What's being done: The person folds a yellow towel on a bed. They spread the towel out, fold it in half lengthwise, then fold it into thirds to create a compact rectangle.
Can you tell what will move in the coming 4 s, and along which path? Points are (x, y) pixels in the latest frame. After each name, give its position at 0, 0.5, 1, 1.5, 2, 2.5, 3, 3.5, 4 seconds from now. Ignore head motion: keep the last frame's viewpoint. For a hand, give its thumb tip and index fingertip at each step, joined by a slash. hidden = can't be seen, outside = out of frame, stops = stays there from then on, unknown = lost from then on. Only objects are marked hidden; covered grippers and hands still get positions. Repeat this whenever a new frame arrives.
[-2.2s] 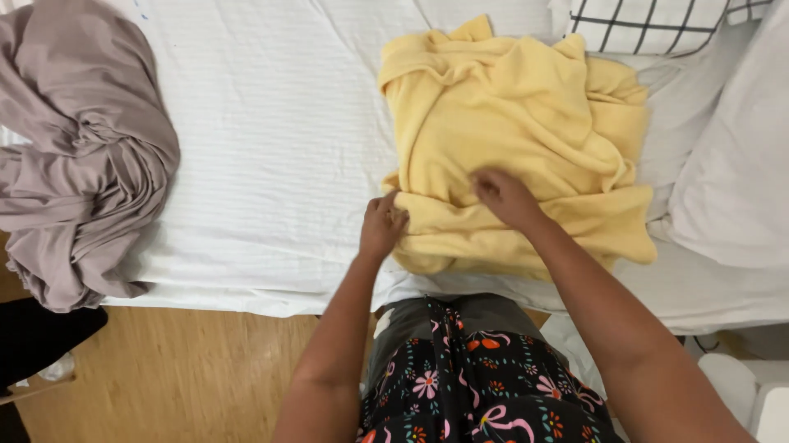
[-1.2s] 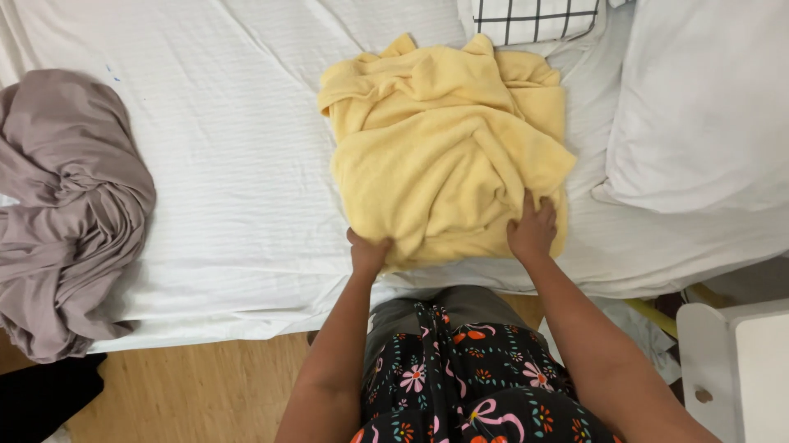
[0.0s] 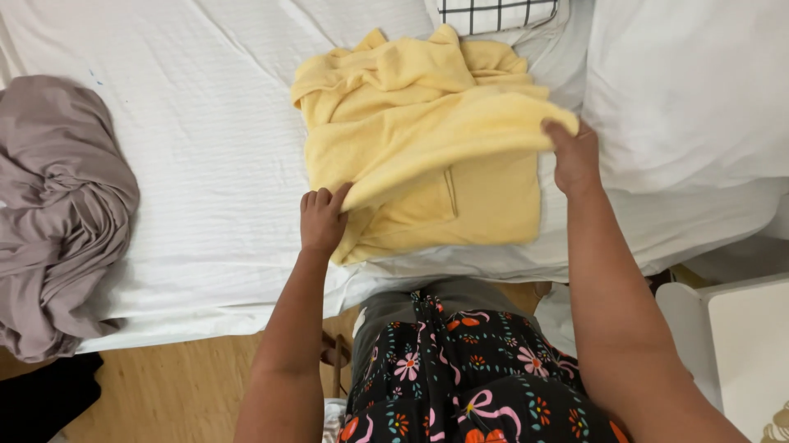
yellow towel: (422, 150) (416, 148) (415, 137) (423, 128) (420, 129) (419, 133) (414, 135) (420, 145) (436, 151)
left hand: (342, 215)/(347, 185) (380, 241)/(376, 200) (392, 223)/(388, 194) (386, 222)/(385, 194) (382, 225)/(385, 199) (365, 181)/(366, 161) (396, 171)/(392, 137) (361, 173)/(339, 144) (374, 200)/(362, 187)
right hand: (547, 122)/(546, 113) (525, 170)/(534, 151) (482, 133)/(477, 123) (460, 81)/(466, 77) (513, 108)/(532, 103) (465, 140)/(468, 123) (460, 95)/(458, 71) (448, 173)/(435, 145) (451, 205)/(448, 172)

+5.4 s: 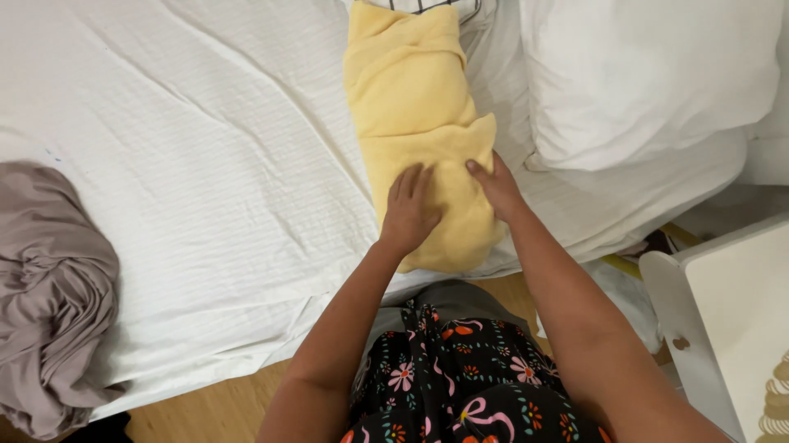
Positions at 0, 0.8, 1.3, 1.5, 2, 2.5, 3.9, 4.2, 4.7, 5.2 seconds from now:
yellow towel: (422, 138) (416, 144) (363, 176) (314, 193) (290, 196) (299, 199) (308, 190) (311, 194) (306, 199) (322, 198)
left hand: (441, 212)/(429, 167) (400, 214)/(361, 212) (314, 225)/(303, 222) (260, 240)/(241, 219) (338, 255)/(289, 222) (339, 261)/(293, 227) (341, 270)/(301, 230) (340, 272)/(303, 230) (340, 272)/(304, 229) (342, 279)/(308, 241)
right hand: (473, 158)/(471, 147) (475, 162)/(482, 159) (405, 226)/(401, 227) (366, 243)/(361, 247) (360, 149)/(356, 126) (350, 169)/(354, 171) (371, 112)/(376, 100) (328, 167)/(357, 121) (331, 176)/(356, 138) (371, 175)/(368, 166)

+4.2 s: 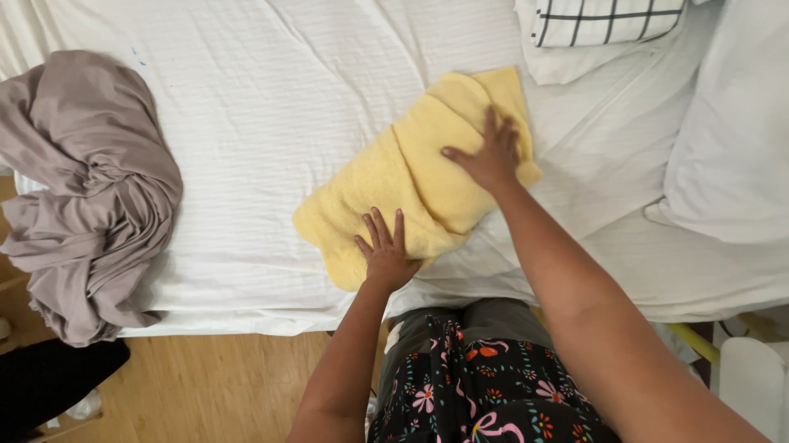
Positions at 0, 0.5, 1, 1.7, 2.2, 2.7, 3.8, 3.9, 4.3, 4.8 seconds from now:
yellow towel: (417, 175) (410, 177) (437, 188) (462, 182) (455, 189) (460, 196) (477, 247) (471, 256) (547, 249) (725, 153)
left hand: (423, 263)/(397, 210) (424, 264)/(398, 209) (427, 274)/(407, 230) (442, 225)/(417, 189) (410, 226)/(373, 200) (391, 229)/(392, 233) (392, 251)/(390, 245) (385, 250)/(382, 248) (439, 212)/(431, 195) (642, 87)/(626, 60)
right hand: (446, 151)/(492, 104) (450, 164)/(482, 121) (501, 179)/(490, 160) (478, 170)/(495, 126) (500, 175)/(550, 133) (532, 175)/(528, 178) (545, 218)/(542, 210) (541, 229)/(530, 232) (618, 243)/(588, 240) (683, 237)/(653, 222)

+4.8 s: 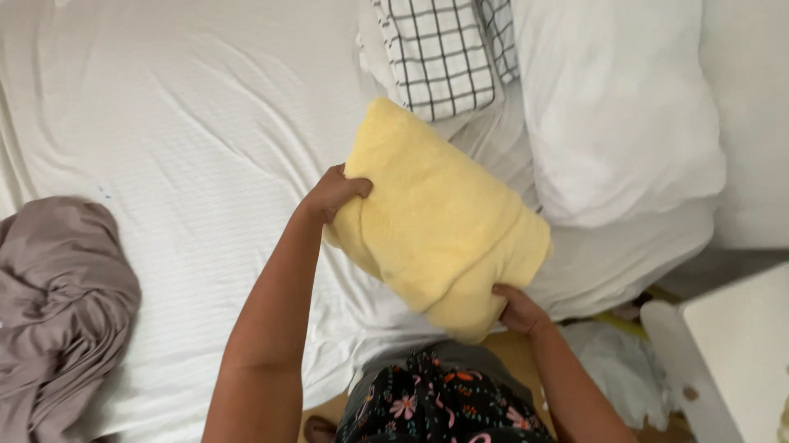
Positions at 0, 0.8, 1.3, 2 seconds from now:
yellow towel: (434, 219) (427, 17) (417, 23) (417, 23)
left hand: (367, 189)/(371, 175) (416, 146)/(416, 105) (411, 207)/(409, 167) (339, 288)/(326, 286)
right hand: (492, 286)/(478, 280) (435, 125)/(438, 121) (408, 200)/(418, 159) (333, 284)/(307, 250)

